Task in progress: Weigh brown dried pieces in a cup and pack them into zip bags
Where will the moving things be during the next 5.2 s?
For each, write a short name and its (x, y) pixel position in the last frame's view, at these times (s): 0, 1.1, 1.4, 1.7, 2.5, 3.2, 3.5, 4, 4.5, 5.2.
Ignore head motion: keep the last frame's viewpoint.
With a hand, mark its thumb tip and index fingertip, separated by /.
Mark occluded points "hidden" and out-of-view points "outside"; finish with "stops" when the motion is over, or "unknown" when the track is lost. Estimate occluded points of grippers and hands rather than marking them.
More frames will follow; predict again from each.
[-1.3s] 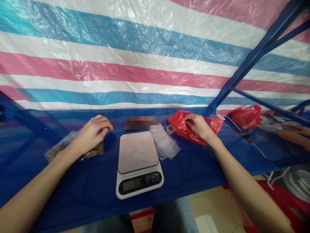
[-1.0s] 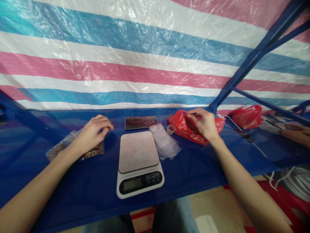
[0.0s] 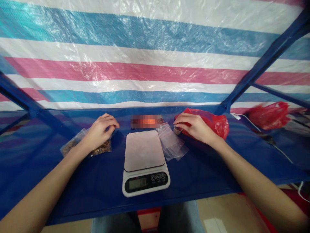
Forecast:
right hand: (176, 124)/(174, 127) (184, 118)/(181, 118) (193, 124)/(188, 123) (194, 125)/(183, 122) (194, 120)/(184, 115) (193, 118)/(186, 117) (196, 117)/(189, 117) (201, 110)/(196, 112) (196, 109)/(195, 111) (179, 125)/(178, 128)

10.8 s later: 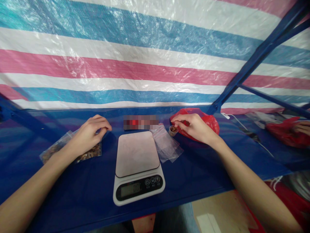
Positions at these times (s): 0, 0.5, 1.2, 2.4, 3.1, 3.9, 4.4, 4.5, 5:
right hand: (176, 123)/(171, 124) (176, 121)/(169, 120) (170, 128)/(165, 124) (194, 127)/(186, 122) (195, 125)/(186, 124) unknown

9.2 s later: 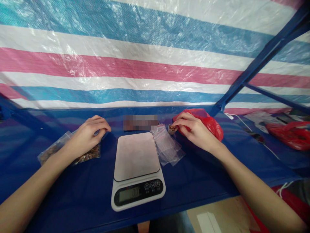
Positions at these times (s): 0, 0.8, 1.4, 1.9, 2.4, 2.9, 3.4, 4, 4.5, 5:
left hand: (107, 127)/(110, 133) (107, 127)/(110, 134) (107, 127)/(110, 134) (107, 128)/(110, 134) (107, 129)/(112, 134) (106, 132)/(113, 135) (106, 135)/(117, 135) (106, 132)/(112, 135) (106, 132)/(112, 135) (107, 129)/(110, 134)
right hand: (180, 125)/(171, 128) (180, 127)/(170, 130) (181, 124)/(172, 126) (184, 123)/(175, 126) (198, 127)/(190, 126) (197, 121)/(195, 122) (177, 124)/(176, 126) (178, 123)/(174, 125) (178, 124)/(174, 127) (176, 125)/(177, 128)

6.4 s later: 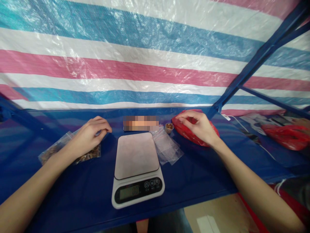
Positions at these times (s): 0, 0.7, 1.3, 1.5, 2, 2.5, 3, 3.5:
small clear plastic cup: (169, 128) (169, 128) (169, 128) (169, 128) (169, 128) (169, 128) (168, 128) (145, 140)
right hand: (178, 119)/(176, 120) (176, 128)/(170, 121) (178, 128)/(170, 125) (181, 147)/(168, 145) (172, 185)/(156, 185) (176, 143)/(165, 130) (168, 128)/(168, 112) (145, 143)/(141, 118)

